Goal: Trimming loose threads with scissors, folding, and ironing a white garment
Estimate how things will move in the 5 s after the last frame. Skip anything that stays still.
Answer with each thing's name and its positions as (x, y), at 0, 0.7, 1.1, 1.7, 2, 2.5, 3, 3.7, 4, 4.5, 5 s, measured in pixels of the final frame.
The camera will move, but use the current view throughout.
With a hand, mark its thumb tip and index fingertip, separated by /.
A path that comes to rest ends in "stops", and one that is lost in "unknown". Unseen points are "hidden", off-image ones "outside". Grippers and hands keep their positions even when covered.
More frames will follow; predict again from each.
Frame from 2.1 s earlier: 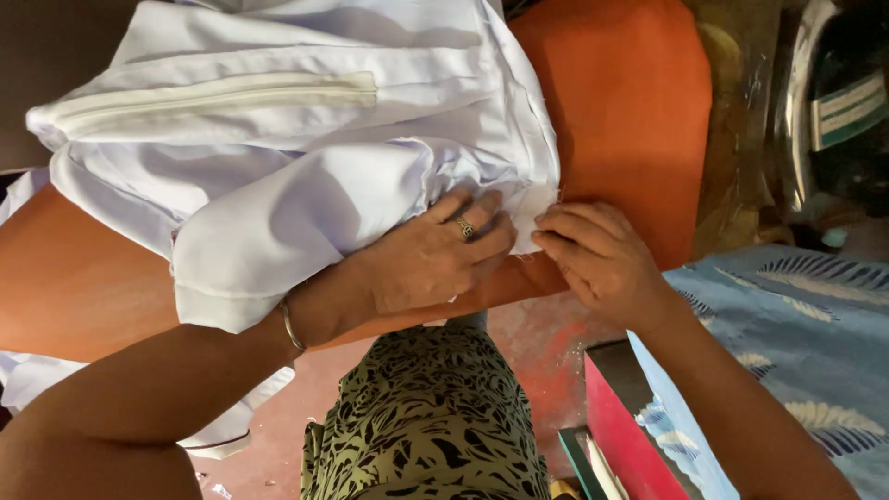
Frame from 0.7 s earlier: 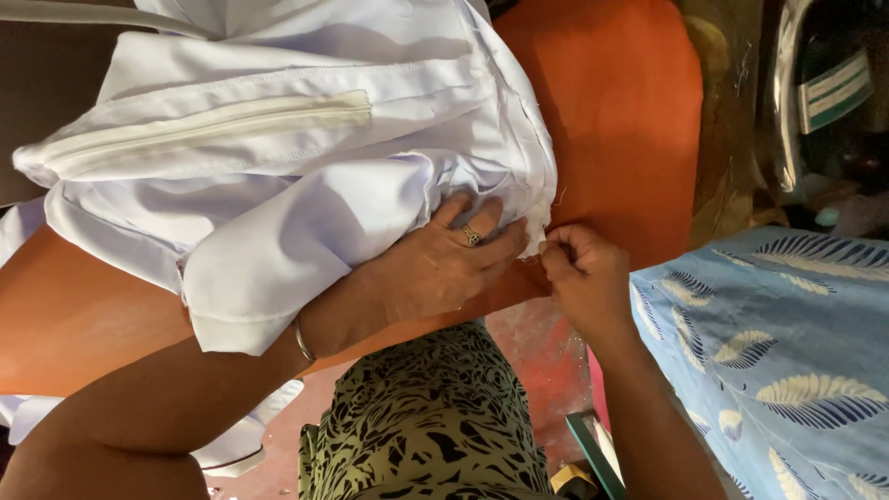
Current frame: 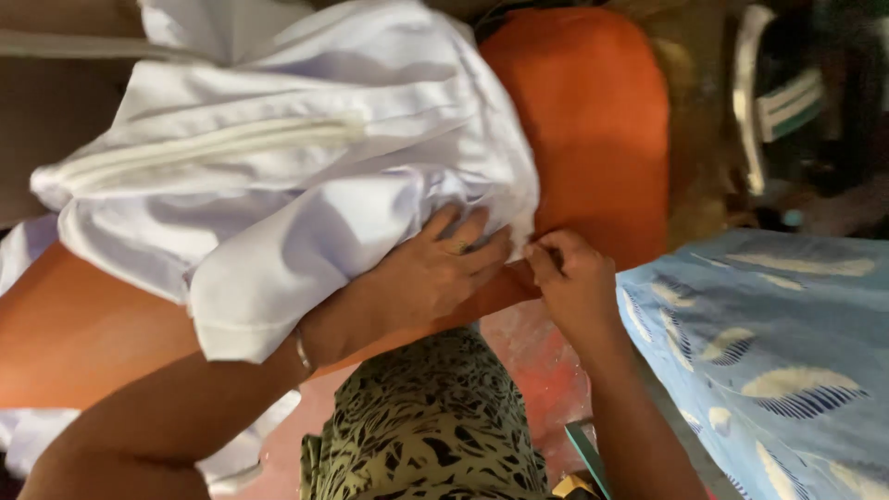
black and chrome clothes iron: (786, 106) (790, 104) (734, 276) (554, 342) (539, 339) (537, 320) (533, 316) (556, 294) (588, 284) (589, 302) (582, 323)
left hand: (478, 277)/(494, 258) (475, 285)/(503, 251) (473, 278)/(508, 252) (480, 276)/(502, 257) (481, 270)/(492, 256) (481, 267)/(489, 255) (484, 263)/(489, 248) (482, 254)/(491, 243) (484, 253)/(495, 240) (505, 250)/(505, 236) (511, 238)/(512, 232)
right hand: (539, 243)/(542, 247) (797, 56)/(800, 76) (756, 265)/(777, 285) (566, 336)/(588, 319) (555, 333)/(596, 276) (553, 316)/(581, 281) (548, 322)/(572, 296) (596, 267)/(577, 305) (635, 257)/(614, 287) (629, 269)/(608, 301) (605, 292)/(601, 328)

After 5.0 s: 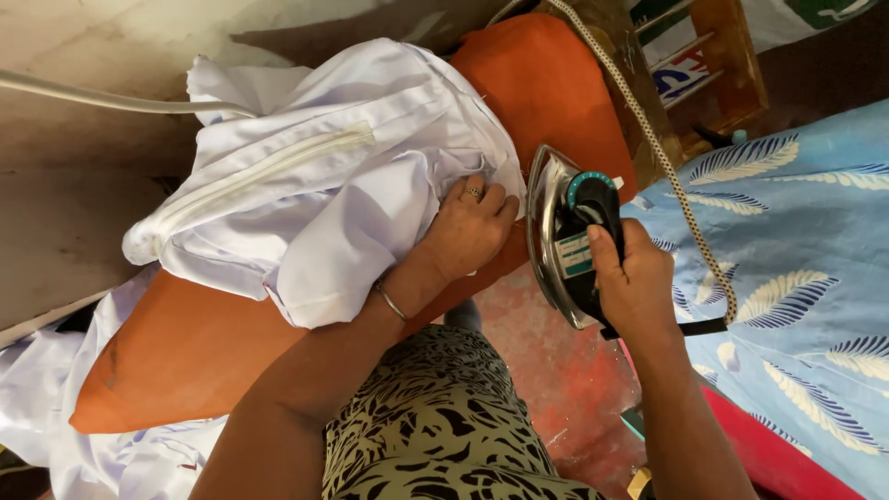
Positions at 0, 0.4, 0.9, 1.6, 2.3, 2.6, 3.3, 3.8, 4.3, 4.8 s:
black and chrome clothes iron: (575, 239) (573, 230) (570, 227) (557, 224) (541, 222) (534, 202) (541, 229) (534, 240) (544, 211) (540, 206)
left hand: (511, 206)/(510, 202) (506, 204)/(506, 206) (506, 212)/(505, 210) (501, 221)/(501, 214) (492, 223)/(495, 214) (493, 223)/(494, 214) (501, 223)/(500, 217) (489, 225)/(492, 218) (495, 218)/(497, 210) (495, 218)/(495, 214)
right hand: (595, 224)/(601, 259) (591, 220)/(599, 253) (587, 214)/(597, 247) (576, 214)/(583, 244) (550, 201)/(577, 142) (550, 182)/(573, 122) (552, 212)/(570, 141) (548, 205)/(567, 135) (553, 191)/(573, 119) (554, 185)/(571, 115)

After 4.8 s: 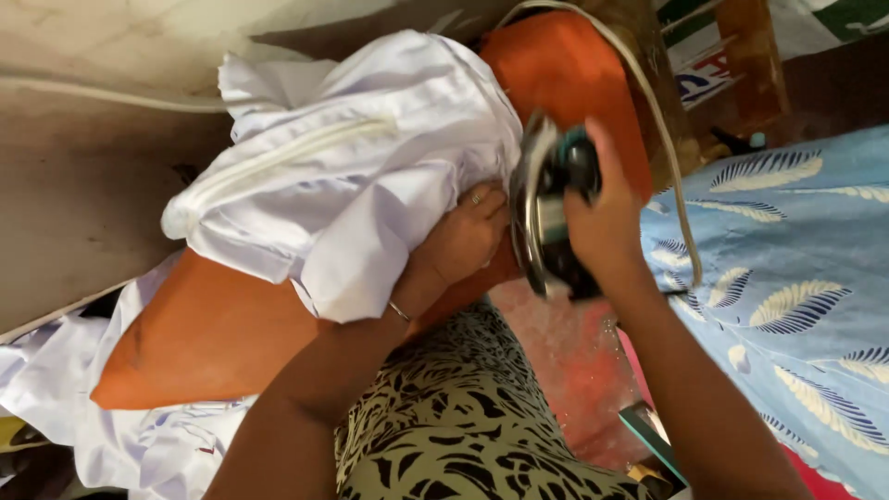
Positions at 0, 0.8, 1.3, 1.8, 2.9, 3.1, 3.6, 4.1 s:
black and chrome clothes iron: (554, 208) (557, 246) (552, 261) (559, 263) (555, 266) (555, 266) (557, 287) (558, 309)
right hand: (568, 188)/(589, 119) (568, 227)/(584, 161) (561, 245)/(574, 179) (566, 258)/(566, 193) (564, 266)/(562, 197) (562, 260)/(560, 189) (569, 295)/(554, 225) (569, 313)/(553, 248)

